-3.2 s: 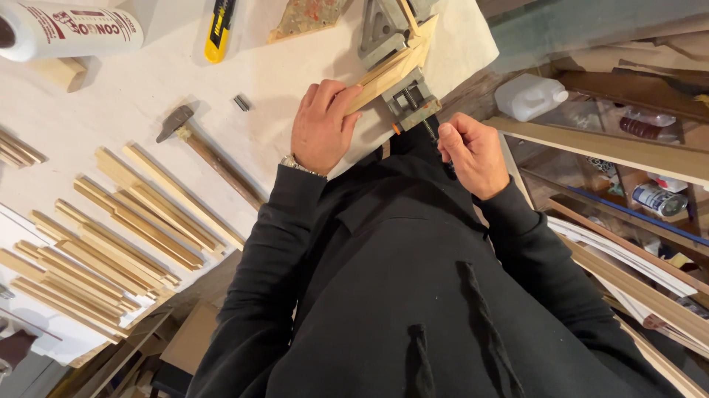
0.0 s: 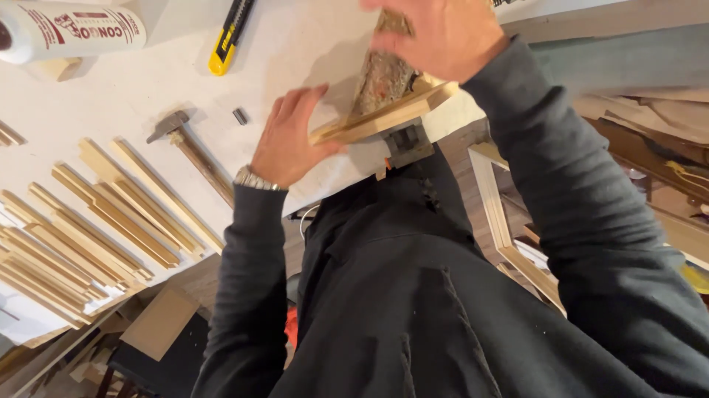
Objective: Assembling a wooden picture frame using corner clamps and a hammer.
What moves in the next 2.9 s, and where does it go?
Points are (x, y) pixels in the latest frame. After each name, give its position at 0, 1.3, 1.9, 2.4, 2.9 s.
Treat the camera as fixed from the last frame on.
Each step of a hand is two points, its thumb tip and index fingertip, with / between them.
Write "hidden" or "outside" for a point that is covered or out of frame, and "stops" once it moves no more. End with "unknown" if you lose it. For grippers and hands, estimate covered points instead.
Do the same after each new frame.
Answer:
long mitred wooden frame strip: (382, 118) (416, 109) stops
grey metal corner clamp: (405, 144) (400, 161) stops
left hand: (339, 147)/(322, 82) (407, 97)/(374, 43) (411, 94)/(390, 61) stops
right hand: (375, 57)/(374, 18) (406, 211)/(430, 198) (424, 197)/(418, 196) (410, 209)/(416, 192) (397, 197)/(413, 193)

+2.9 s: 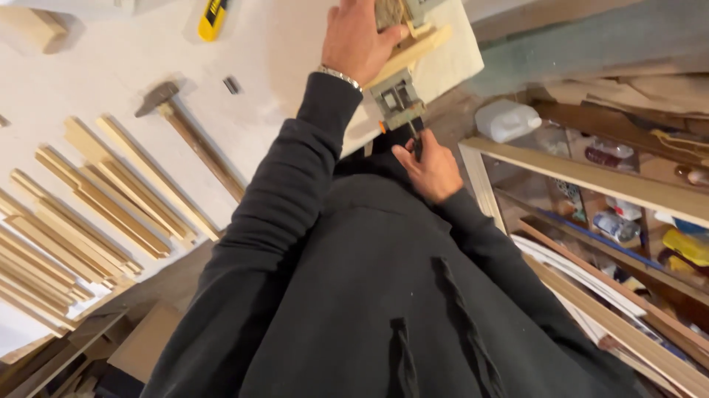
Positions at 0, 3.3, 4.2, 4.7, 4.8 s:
triangular paint-stained slab: (388, 13) hidden (405, 31) stops
long mitred wooden frame strip: (407, 57) (407, 57) (407, 57) (413, 78) (411, 77)
grey metal corner clamp: (398, 102) (418, 101) (418, 101) (429, 102) (428, 103)
grey metal corner clamp: (424, 6) outside outside outside outside
left hand: (402, 32)/outside outside outside (360, 86)/(360, 89) (358, 88)/(358, 90)
right hand: (398, 147)/(413, 145) outside outside (448, 150)/(440, 151) (446, 143)/(442, 154)

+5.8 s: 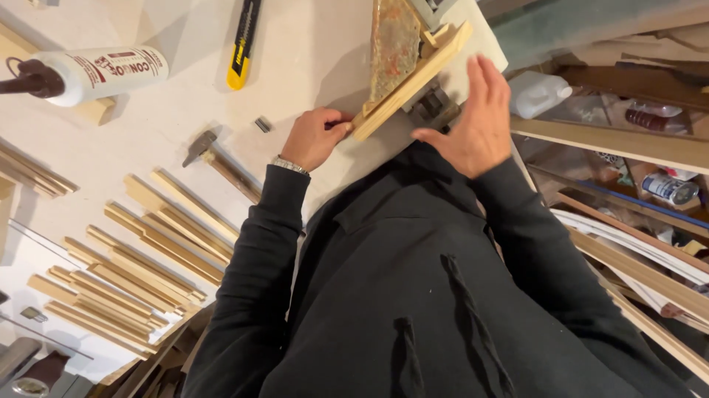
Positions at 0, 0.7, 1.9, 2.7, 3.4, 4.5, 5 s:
long mitred wooden frame strip: (410, 84) (384, 108) (376, 102) (374, 105) (377, 104) (366, 107) (365, 111)
right hand: (419, 133)/(470, 62) (404, 112)/(422, 71) (451, 128)/(461, 109) (437, 129)/(462, 97) (421, 118)/(441, 66) (438, 138)/(462, 141) (438, 145)/(460, 144)

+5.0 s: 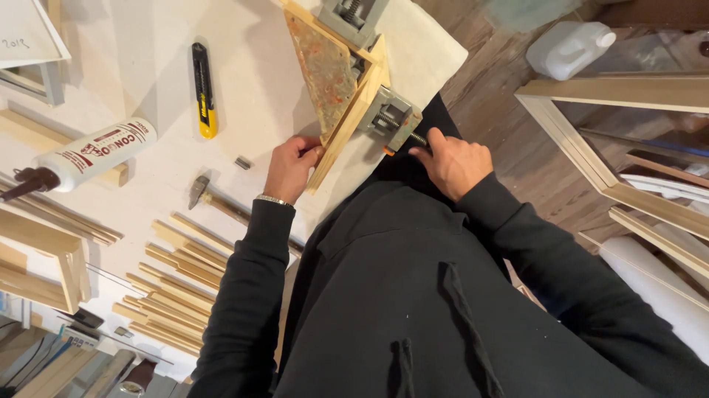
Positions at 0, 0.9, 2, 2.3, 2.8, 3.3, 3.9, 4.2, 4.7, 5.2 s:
long mitred wooden frame strip: (347, 124) (346, 128) (348, 125) (347, 127) (328, 184) stops
grey metal corner clamp: (391, 119) (395, 126) (395, 126) (395, 126) (395, 126) (393, 158) (404, 160) (390, 163) (335, 182) (335, 182)
grey metal corner clamp: (352, 15) (352, 15) (352, 15) (352, 15) (352, 15) (408, 8) (417, 5) (385, 23) (367, 15) (367, 15)
small strip of metal nails: (243, 163) (243, 163) (243, 163) (243, 163) (243, 163) (243, 163) (243, 163) (243, 163) (278, 168) (273, 178)
left hand: (320, 149)/(322, 144) (319, 151)/(322, 146) (322, 146)/(325, 141) (321, 148)/(324, 142) (371, 214)/(385, 228) (455, 173)/(456, 170) (448, 178)/(444, 173) (437, 172)/(428, 177) (273, 189)/(270, 195) (267, 193)/(261, 197)
right hand: (415, 151)/(440, 146) (391, 74)/(404, 41) (414, 23)/(413, 13) (452, 3)/(459, 22) outside outside outside outside (446, 37)/(454, 50) (373, 186)/(388, 185)

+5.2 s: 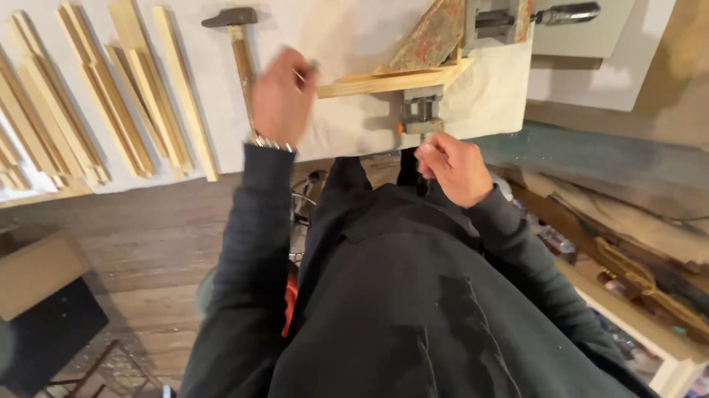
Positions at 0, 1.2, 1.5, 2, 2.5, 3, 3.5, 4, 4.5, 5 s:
small strip of metal nails: (309, 70) (349, 147) (348, 149) (356, 144) (352, 149) (354, 151) (353, 153) (355, 155) (349, 154) outside
left hand: (315, 74)/(304, 72) (341, 154)/(343, 145) (341, 157)/(341, 148) (318, 139)/(311, 135) (341, 158)/(345, 146) (348, 162)/(348, 150) (345, 161)/(349, 149) (349, 163)/(350, 150) (338, 164)/(332, 162) (251, 150)/(244, 153)
right hand: (424, 145)/(424, 156) (357, 149)/(351, 152) (356, 149)/(349, 152) (361, 143)/(355, 148) (359, 153)/(355, 153) (361, 154)/(355, 152) (361, 155)/(354, 155) (362, 156)/(356, 153) (353, 156)/(349, 154) (298, 126)/(300, 115)

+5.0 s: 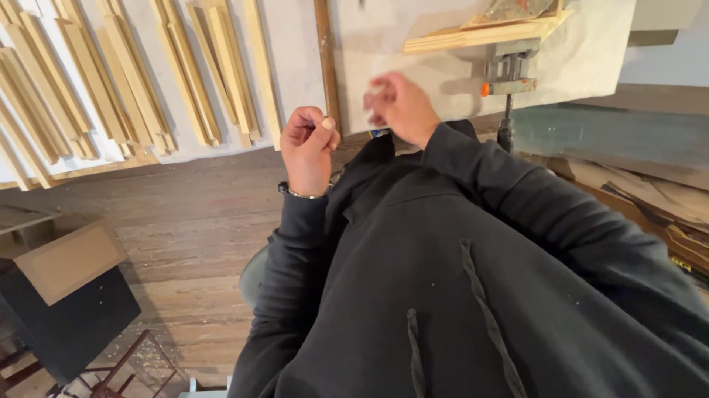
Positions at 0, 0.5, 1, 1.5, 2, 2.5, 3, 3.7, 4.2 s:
hammer with wooden handle: (326, 50) (303, 38) (393, 33) (624, 61) (672, 35) (655, 37) (672, 52) (647, 56) (642, 53)
left hand: (327, 120)/(320, 124) (308, 136)/(300, 139) (365, 126)/(356, 124) (532, 131)/(535, 120) (597, 115)/(607, 104) (584, 94)/(592, 89) (535, 21)/(537, 26) stops
right hand: (368, 96)/(368, 85) (302, 97)/(301, 76) (385, 95)/(387, 93) (539, 130)/(534, 132) (595, 113)/(591, 119) (605, 111)/(597, 108) (624, 113)/(622, 121) (617, 112)/(617, 121) (622, 101)/(608, 116)

